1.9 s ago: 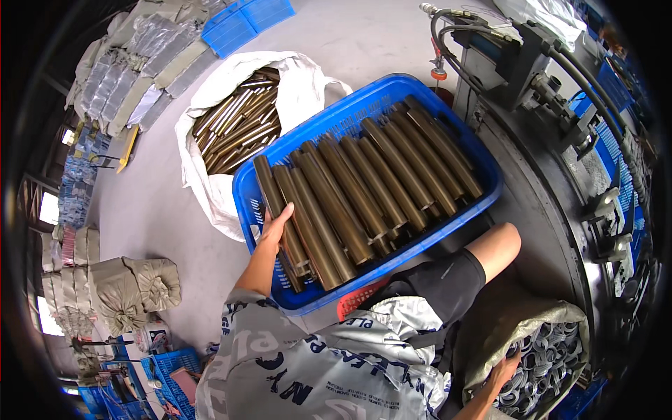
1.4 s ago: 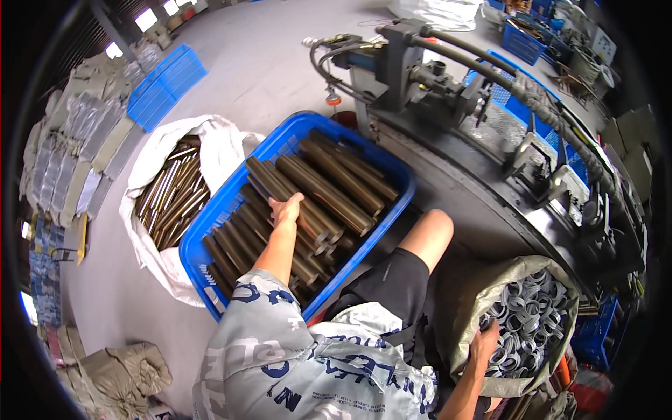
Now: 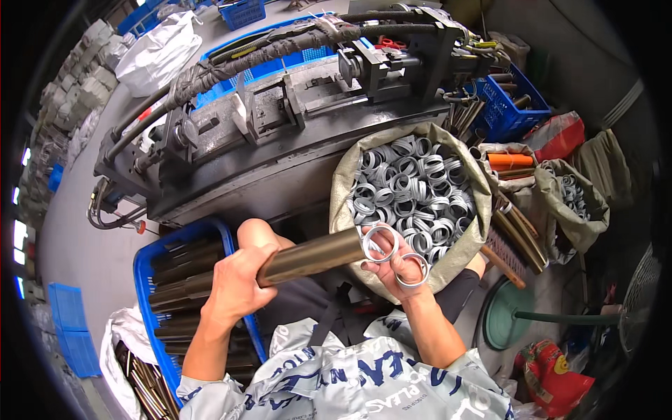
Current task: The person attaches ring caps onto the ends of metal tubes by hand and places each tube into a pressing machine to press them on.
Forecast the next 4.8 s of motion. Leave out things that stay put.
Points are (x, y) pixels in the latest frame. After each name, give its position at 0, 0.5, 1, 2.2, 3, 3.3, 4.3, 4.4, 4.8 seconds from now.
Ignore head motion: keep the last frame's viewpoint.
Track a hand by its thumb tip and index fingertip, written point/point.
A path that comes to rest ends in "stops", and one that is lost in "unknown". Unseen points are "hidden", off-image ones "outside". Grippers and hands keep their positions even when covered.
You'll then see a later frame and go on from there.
bronze metal tube: (275, 268) (267, 277) (275, 268) (270, 265) (266, 270) (279, 251) (271, 94) (265, 96) (260, 95)
light gray ring cap: (380, 243) (362, 253) (371, 243) (175, 279) (162, 277) (193, 262) (197, 124) (191, 130) (191, 129)
light gray ring cap: (411, 270) (395, 277) (399, 274) (371, 249) (365, 256) (379, 235) (351, 75) (343, 74) (339, 73)
left hand: (268, 280)/(273, 251) (267, 289)/(276, 257) (278, 274)/(287, 245) (227, 267)/(246, 259) (239, 272)/(252, 257) (237, 253)/(258, 244) (265, 88)/(273, 97) (260, 89)/(269, 96) (265, 138)/(260, 136)
right hand: (397, 258)/(377, 225) (370, 278)/(367, 233) (372, 264)/(379, 219) (384, 255)/(372, 241) (367, 267)/(363, 237) (387, 240)/(391, 214) (407, 234)/(428, 210) (408, 233)/(428, 209) (415, 228)/(428, 204)

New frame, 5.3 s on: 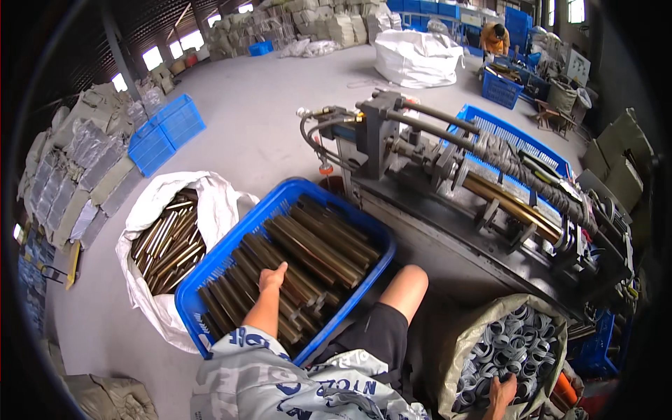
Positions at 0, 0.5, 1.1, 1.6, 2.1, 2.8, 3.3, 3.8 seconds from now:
bronze metal tube: (275, 275) (487, 290) (482, 333) (470, 286) (485, 324) (473, 321) (464, 310) (473, 309)
light gray ring cap: hidden (528, 355) (521, 364) (467, 195) (416, 266) (407, 263) (396, 260) (402, 261)
light gray ring cap: hidden hidden hidden hidden (501, 360) (512, 356) (509, 342) (517, 335)
left hand: (291, 264)/(274, 269) (426, 278)/(440, 261) (427, 319)/(455, 311) (422, 311)/(428, 273) (428, 292)/(438, 293) (417, 290)/(428, 296) (409, 278)/(421, 282) (416, 271)/(427, 276)
right hand: (497, 383)/(510, 377) (514, 367)/(510, 350) (478, 376)/(505, 352) (504, 351)/(512, 344) (494, 368)/(499, 351) (506, 365)/(530, 354) (516, 382)/(520, 381) (503, 367)/(495, 361)

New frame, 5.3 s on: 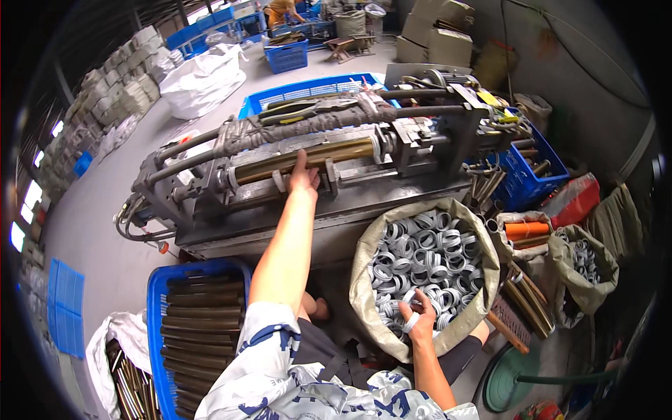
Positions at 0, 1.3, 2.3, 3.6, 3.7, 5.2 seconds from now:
bronze metal tube: hidden (180, 296) (297, 317) (252, 303) (250, 303) (269, 306)
light gray ring cap: (414, 300) (386, 292) (376, 306) (390, 307) (389, 308) (355, 317)
light gray ring cap: (411, 322) (408, 319) (404, 331) (414, 336) (413, 337) (380, 348)
left hand: (297, 149)/(303, 158) (180, 297)/(180, 289) (289, 327)/(306, 299) (263, 302)/(248, 279) (261, 301)/(245, 279) (228, 294)/(253, 291)
right hand: (398, 305)/(414, 290) (404, 297)/(388, 277) (377, 331)/(378, 289) (392, 328)/(394, 286) (393, 328)/(394, 287) (380, 328)/(347, 304)

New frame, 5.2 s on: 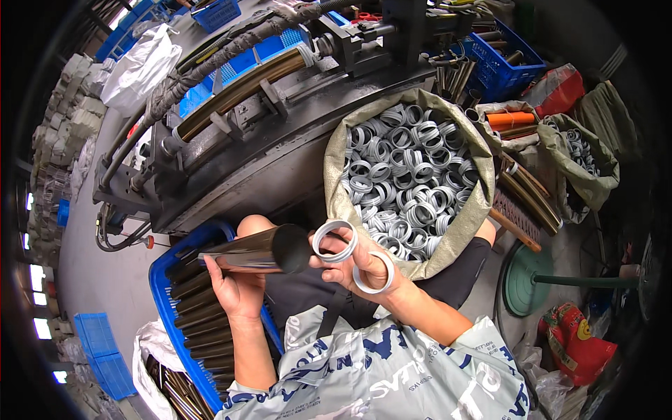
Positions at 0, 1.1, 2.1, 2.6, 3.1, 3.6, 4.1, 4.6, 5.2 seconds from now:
bronze metal tube: (250, 254) (250, 266) (207, 242) (266, 266) (269, 273) (264, 282) (270, 281) (273, 267) (236, 97)
light gray ring cap: (335, 240) (331, 254) (236, 289) (197, 301) (193, 303) (176, 311) (186, 309) (208, 288) (167, 158)
light gray ring cap: (374, 272) (371, 279) (380, 235) (368, 231) (365, 231) (345, 247) (354, 245) (344, 239) (310, 50)
left hand: (205, 255)/(228, 243) (207, 268)/(224, 253) (225, 269)/(200, 238) (261, 286)/(257, 250) (260, 291)/(260, 258) (260, 294)/(264, 262) (270, 294)/(273, 260) (270, 279)/(272, 246) (237, 105)/(240, 72)
right hand: (366, 248)/(324, 227) (335, 285)/(334, 226) (377, 228)/(376, 235) (392, 222)/(365, 217) (386, 226)/(370, 218) (351, 266)/(344, 231) (340, 253)/(351, 212) (403, 200)/(398, 179) (385, 228)/(390, 215)

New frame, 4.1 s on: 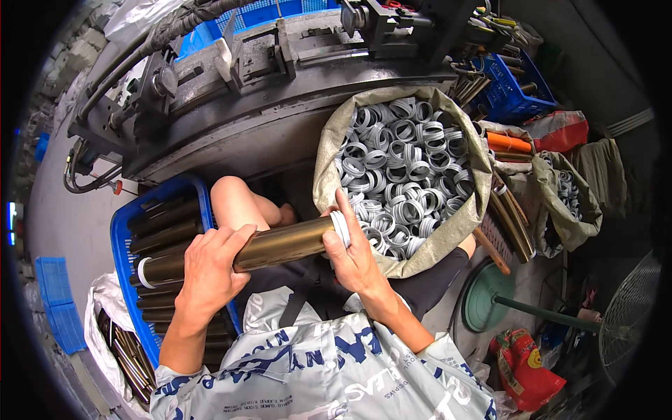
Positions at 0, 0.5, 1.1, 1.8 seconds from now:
bronze metal tube: (242, 253) (247, 238) (246, 44) (251, 45)
light gray ring cap: (144, 273) (171, 252) (154, 95) (167, 80)
light gray ring cap: (340, 229) (329, 221) (339, 17) (340, 26)
left hand: (238, 268)/(249, 230) (241, 251)/(250, 214) (245, 53)/(259, 20) (256, 76)/(268, 32)
right hand: (325, 236)/(342, 194) (399, 193)/(394, 170) (368, 216)/(375, 205) (369, 214)/(374, 207)

